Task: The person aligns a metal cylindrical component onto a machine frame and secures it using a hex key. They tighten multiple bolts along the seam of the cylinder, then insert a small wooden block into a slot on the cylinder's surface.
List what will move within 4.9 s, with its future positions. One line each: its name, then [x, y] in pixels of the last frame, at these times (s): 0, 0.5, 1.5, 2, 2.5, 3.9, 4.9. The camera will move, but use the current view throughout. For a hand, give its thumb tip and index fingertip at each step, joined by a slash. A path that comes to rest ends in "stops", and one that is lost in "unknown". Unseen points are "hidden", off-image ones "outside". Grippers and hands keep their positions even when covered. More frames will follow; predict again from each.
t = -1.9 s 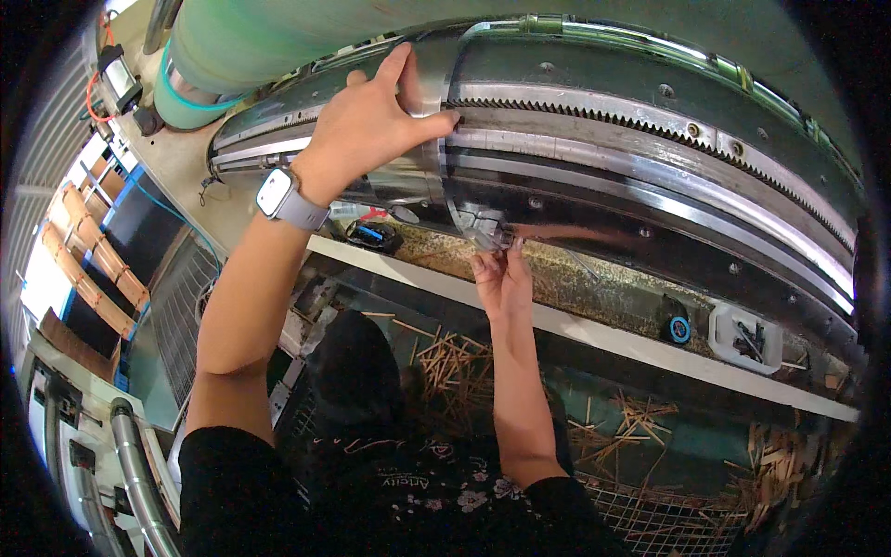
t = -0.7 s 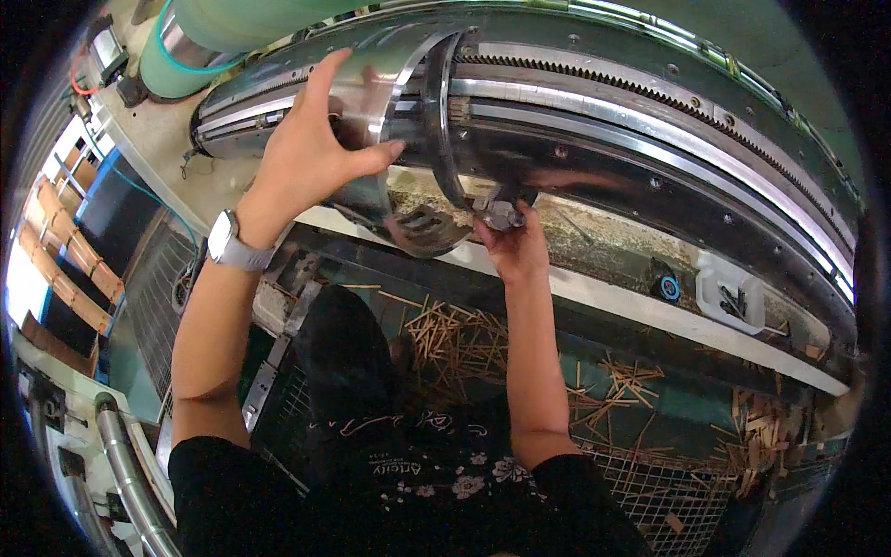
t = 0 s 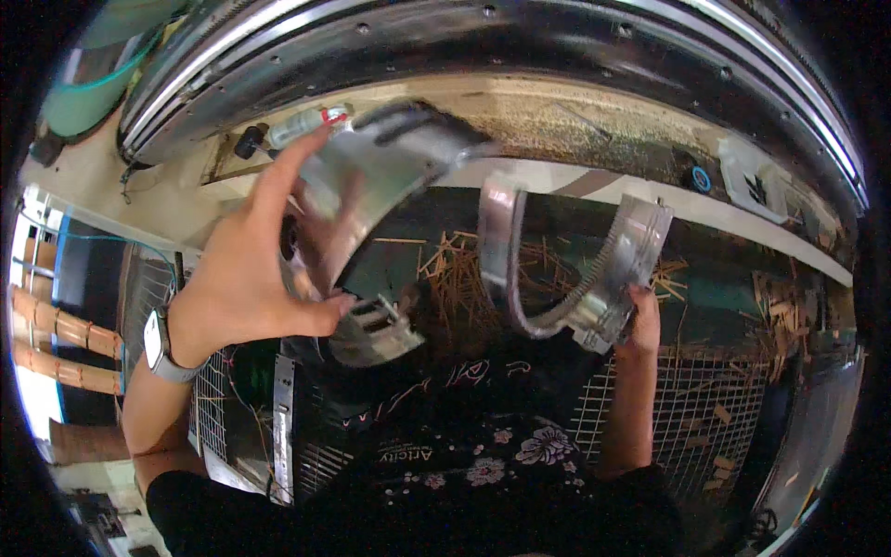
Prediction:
wide curved steel clamp segment: [355, 202] [478, 259] [462, 237] [447, 250] [494, 240] stops
narrow curved steel blade segment: [578, 306] [577, 309] [542, 241] [517, 232] [517, 232] hidden hidden
long steel hex key: [585, 123] [585, 123] [585, 123] [585, 123] [583, 126] [605, 343] [710, 528]
left hand: [335, 301]/[318, 137] [435, 315]/[469, 234] [492, 230]/[481, 190] [471, 225]/[460, 197] [534, 219]/[548, 195] [498, 174]/[504, 151] [475, 329]/[470, 309]
right hand: [631, 284]/[620, 267] [598, 275]/[600, 276] [552, 221]/[567, 211] [582, 141]/[588, 134] [583, 141]/[584, 136] [578, 358]/[583, 354] [701, 519]/[689, 521]

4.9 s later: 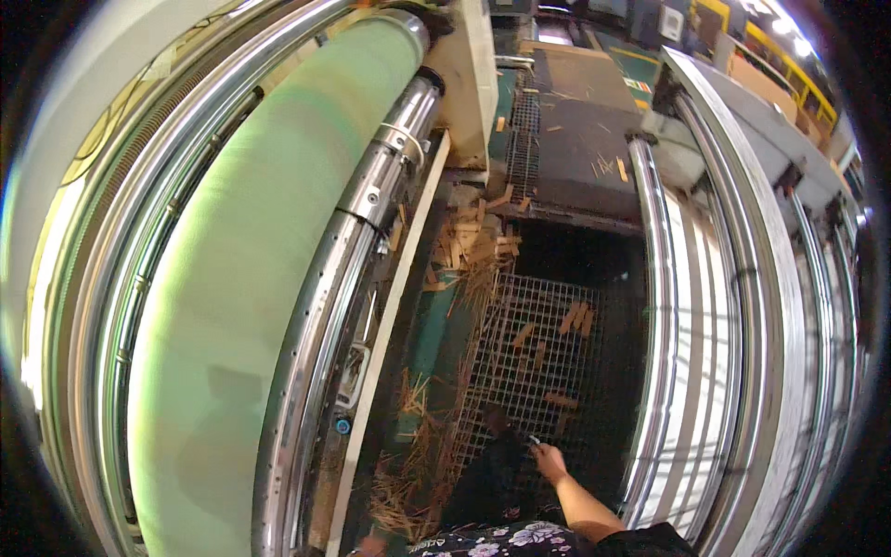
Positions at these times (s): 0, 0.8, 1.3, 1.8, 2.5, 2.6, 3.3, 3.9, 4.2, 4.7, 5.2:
long steel hex key: [536, 443] [394, 235] [389, 224] [353, 247] [365, 244] [361, 247] [380, 191] [405, 200] [392, 188] [396, 186] [408, 186]
large steel cylinder with bolt holes: [320, 327] [320, 327] [320, 327] [320, 327] [320, 327] [320, 327] [320, 327] [320, 327] [320, 327] [277, 300] [290, 305]
left hand: [384, 542]/[379, 539] [392, 198]/[391, 185] [390, 194]/[389, 184] [377, 211]/[376, 200] [381, 211]/[381, 197] [379, 215]/[378, 200] [381, 230]/[377, 215] [386, 218]/[379, 204] [382, 214]/[380, 197] [351, 248]/[341, 234] [349, 266]/[332, 252]
right hand: [530, 445]/[532, 447] [404, 205]/[402, 197] [394, 197]/[392, 193] [384, 211]/[384, 201] [389, 210]/[388, 201] [387, 213]/[386, 204] [395, 146]/[393, 143] [429, 165]/[425, 177] [426, 181]/[425, 191] [426, 186]/[424, 192] [432, 190]/[430, 196]

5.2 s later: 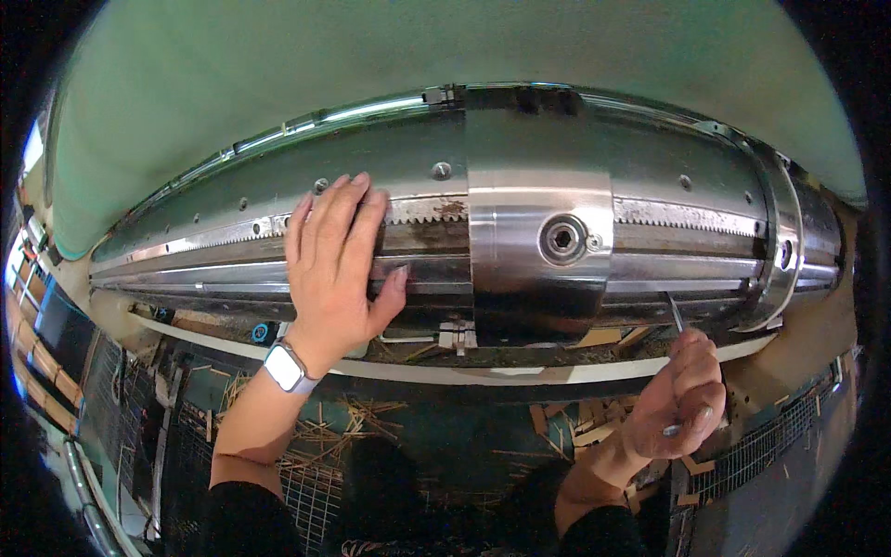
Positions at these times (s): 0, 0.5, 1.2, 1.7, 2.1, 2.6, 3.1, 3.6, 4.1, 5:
long steel hex key: [678, 320] [670, 326] [652, 341] [707, 245] [698, 247] [688, 264] [685, 275] [686, 281] [679, 277] [677, 279]
large steel cylinder with bolt holes: [425, 223] [414, 213] [416, 200] [429, 206] [411, 196] [406, 203] [414, 193] [412, 198] [396, 205] [366, 193]
left hand: [395, 267]/[382, 197] [375, 221]/[373, 149] [413, 256]/[369, 161] [409, 255]/[364, 171] [409, 259]/[367, 174] [405, 270]/[361, 192] [390, 279]/[352, 211] [380, 279]/[352, 216] [381, 283]/[367, 228] [381, 292]/[376, 243]
right hand: [701, 412]/[680, 406] [670, 431]/[662, 422] [633, 422]/[638, 431] [804, 259]/[769, 315] [781, 286]/[743, 323] [757, 337]/[719, 355] [724, 366]/[681, 371] [720, 379]/[680, 374] [731, 360]/[692, 368] [729, 367]/[697, 383]

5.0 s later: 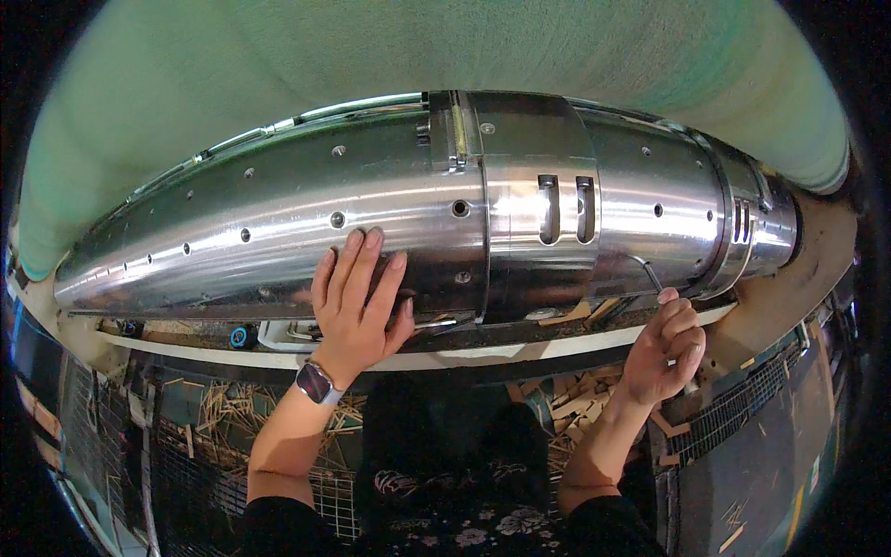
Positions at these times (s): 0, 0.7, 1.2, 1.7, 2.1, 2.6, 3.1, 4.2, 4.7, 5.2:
long steel hex key: [654, 278] [564, 326] [654, 225] [659, 180] [666, 193] [672, 187] [659, 191] [579, 183] [587, 176] [625, 208]
large steel cylinder with bolt holes: [425, 223] [418, 243] stops
left hand: [400, 299]/[399, 256] [576, 346]/[585, 358] [698, 217]/[664, 204] [567, 237]/[568, 171] [580, 220]/[590, 158] [607, 221]/[592, 165] [611, 221]/[600, 168] [585, 211]/[575, 185] [589, 208]/[573, 169] [566, 224]/[529, 140]
right hand: [698, 345]/[672, 358] [548, 479]/[569, 468] [618, 256]/[620, 253] [613, 209]/[616, 206] [609, 207]/[613, 209] [846, 273]/[835, 206] unknown

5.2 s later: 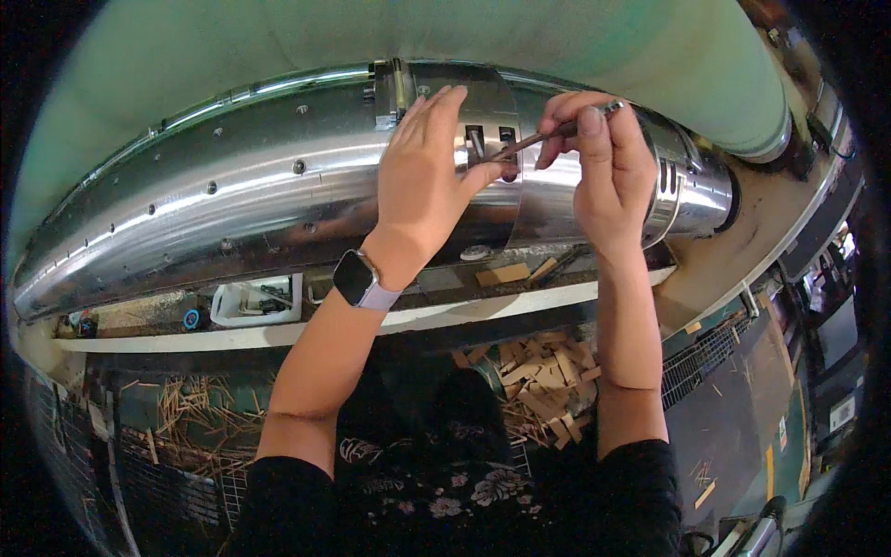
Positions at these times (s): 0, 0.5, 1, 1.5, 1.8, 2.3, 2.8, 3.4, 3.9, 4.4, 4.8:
long steel hex key: [543, 136] [543, 143] [527, 141] [553, 127] [528, 112] [471, 132] [450, 86] [495, 218] stops
left hand: [499, 169]/[466, 98] [495, 168]/[468, 96] [482, 167]/[469, 102] [508, 164]/[487, 103] [494, 152]/[476, 106] [486, 156]/[473, 120] [478, 165]/[458, 123] [513, 241]/[521, 262] [501, 235]/[517, 257] [503, 244]/[511, 256] [497, 202]/[515, 215]
right hand: [588, 110]/[560, 115] [603, 121]/[574, 121] [558, 119]/[544, 119] [804, 210]/[788, 150] [744, 70]/outside outside [458, 125]/[456, 105] [485, 187]/[498, 207] [505, 217]/[491, 217] [495, 212]/[500, 227] [518, 213]/[528, 212]

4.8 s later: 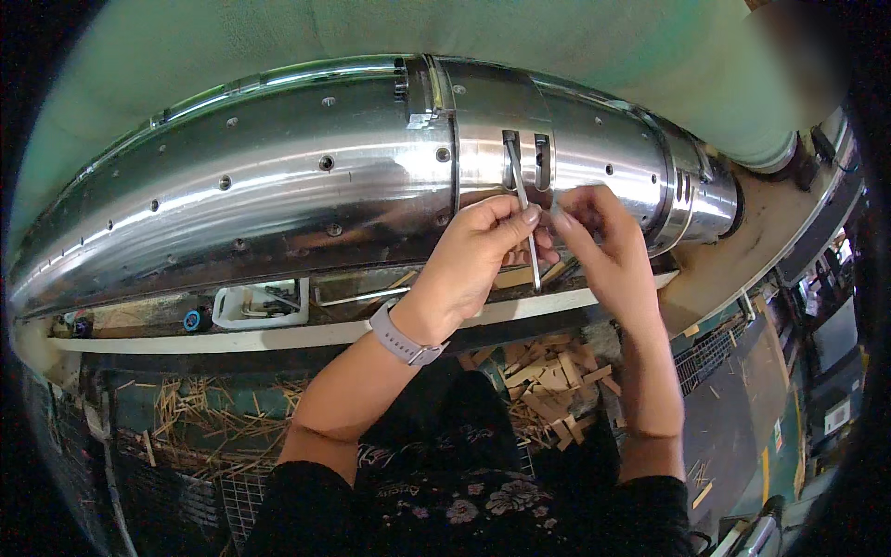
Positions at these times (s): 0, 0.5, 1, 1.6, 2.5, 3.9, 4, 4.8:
long steel hex key: [528, 220] [530, 229] [523, 240] [522, 235] [520, 233] [478, 226] [478, 226] [499, 238]
left hand: [534, 211]/[549, 224] [527, 197]/[547, 216] [520, 192]/[544, 219] [523, 190]/[539, 220] [529, 203]/[534, 234] [497, 240]/[503, 255] [497, 240]/[504, 256] [523, 229]/[531, 246]
right hand: [555, 223]/[562, 221] [542, 287]/[523, 309] [527, 294]/[540, 280] [513, 288]/[517, 273] [512, 273]/[504, 266] [490, 285]/[478, 285] [493, 285]/[481, 285] [500, 291]/[488, 288]

